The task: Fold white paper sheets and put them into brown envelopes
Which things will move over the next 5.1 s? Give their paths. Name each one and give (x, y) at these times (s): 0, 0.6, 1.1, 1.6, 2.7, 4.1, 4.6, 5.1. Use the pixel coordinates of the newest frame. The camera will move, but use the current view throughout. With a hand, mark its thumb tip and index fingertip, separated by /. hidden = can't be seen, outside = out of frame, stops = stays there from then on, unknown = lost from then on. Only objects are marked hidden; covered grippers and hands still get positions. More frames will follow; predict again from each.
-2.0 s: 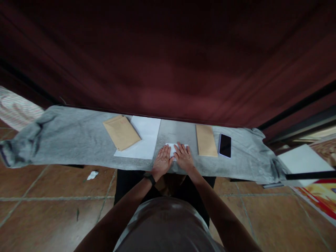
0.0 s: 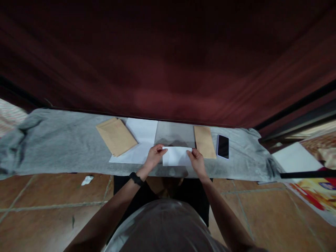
brown envelope: (117, 137) (117, 137) (117, 137) (117, 137) hidden (129, 150) stops
left hand: (167, 150)/(166, 151) (165, 155)/(164, 147) (170, 160)/(170, 152) (144, 152)/(139, 143) unknown
right hand: (187, 152)/(187, 155) (184, 153)/(186, 145) (173, 161)/(172, 152) (172, 161)/(173, 152) (172, 161)/(173, 152) (172, 161)/(173, 152) (174, 161)/(173, 152) (181, 162)/(184, 153)

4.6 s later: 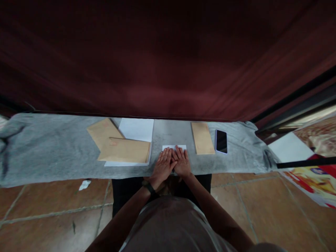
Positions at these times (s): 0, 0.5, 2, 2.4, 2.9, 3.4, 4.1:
left hand: (175, 163)/(172, 151) (173, 159)/(172, 149) (167, 159)/(167, 150) (165, 150)/(167, 143) (165, 158)/(169, 156) (165, 166)/(171, 160) (171, 167)/(172, 157)
right hand: (172, 159)/(171, 150) (180, 160)/(183, 151) (182, 153)/(181, 146) (183, 148)/(179, 146) (186, 157)/(181, 156) (182, 161)/(178, 156) (179, 153)/(177, 147)

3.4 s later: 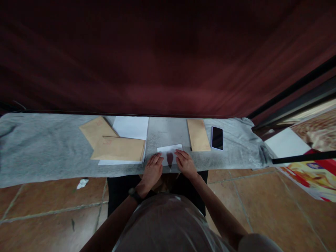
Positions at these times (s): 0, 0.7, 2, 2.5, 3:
left hand: (160, 164)/(166, 158) (166, 164)/(167, 155) (169, 163)/(168, 151) (138, 167)/(136, 148) (129, 164)/(137, 141)
right hand: (177, 159)/(173, 154) (174, 150)/(172, 145) (173, 160)/(173, 149) (170, 161)/(169, 151) (170, 163)/(167, 155)

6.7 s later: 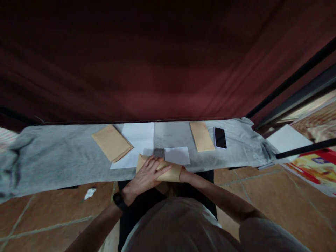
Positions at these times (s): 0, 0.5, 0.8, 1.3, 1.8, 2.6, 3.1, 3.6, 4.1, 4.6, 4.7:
folded white paper: (177, 155) (177, 155) (177, 155) (176, 156) (176, 156) (176, 156) (173, 147) (169, 152) (165, 152) (170, 151) (170, 151)
brown envelope: (159, 169) (155, 164) (152, 160) (140, 155) (138, 153) (138, 155) (137, 155) (137, 155) (143, 154) (154, 153) (155, 153)
left hand: (159, 178)/(170, 166) (162, 172)/(175, 159) (160, 168)/(172, 154) (149, 163)/(154, 143) (146, 162)/(150, 143) (147, 163)/(150, 144) (148, 163)/(150, 143) (147, 163)/(149, 144) (152, 163)/(154, 143) (161, 162)/(164, 143) (162, 162)/(164, 143)

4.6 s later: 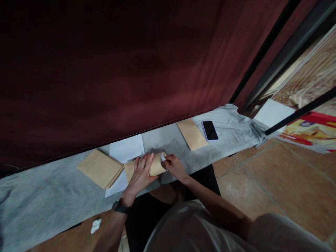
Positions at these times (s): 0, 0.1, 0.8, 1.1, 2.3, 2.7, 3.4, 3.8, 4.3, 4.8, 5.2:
brown envelope: (146, 167) (146, 167) (163, 146) (165, 148) (161, 150) stops
left hand: (157, 174)/(153, 154) (157, 174)/(154, 154) (161, 165)/(151, 156) (169, 165)/(160, 159) (160, 169)/(165, 162) (160, 170)/(166, 164) (165, 141)/(164, 134) (169, 149)/(168, 141) (170, 164)/(171, 153) (171, 177)/(170, 164) (171, 179)/(170, 164)
right hand: (166, 162)/(163, 162) (167, 162)/(164, 161) (175, 157)/(176, 157) (174, 160)/(174, 159) (174, 163)/(169, 159) (174, 163)/(170, 159) (172, 163)/(168, 159) (172, 163)/(169, 159) (174, 162)/(170, 159) (169, 161)/(163, 157) (162, 148)/(157, 143)

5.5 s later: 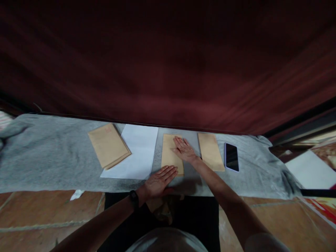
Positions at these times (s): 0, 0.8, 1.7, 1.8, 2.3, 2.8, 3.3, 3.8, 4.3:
left hand: (173, 191)/(178, 173) (171, 191)/(178, 173) (174, 192)/(175, 176) (174, 193)/(175, 176) (174, 187)/(177, 173) (182, 155)/(184, 148) (172, 175)/(175, 165) (168, 180)/(174, 172) (168, 183)/(175, 172)
right hand: (175, 150)/(174, 140) (167, 149)/(162, 143) (172, 177)/(169, 165) (173, 178)/(171, 165) (178, 183)/(177, 171) (179, 183)/(177, 172) (181, 181)/(178, 172) stops

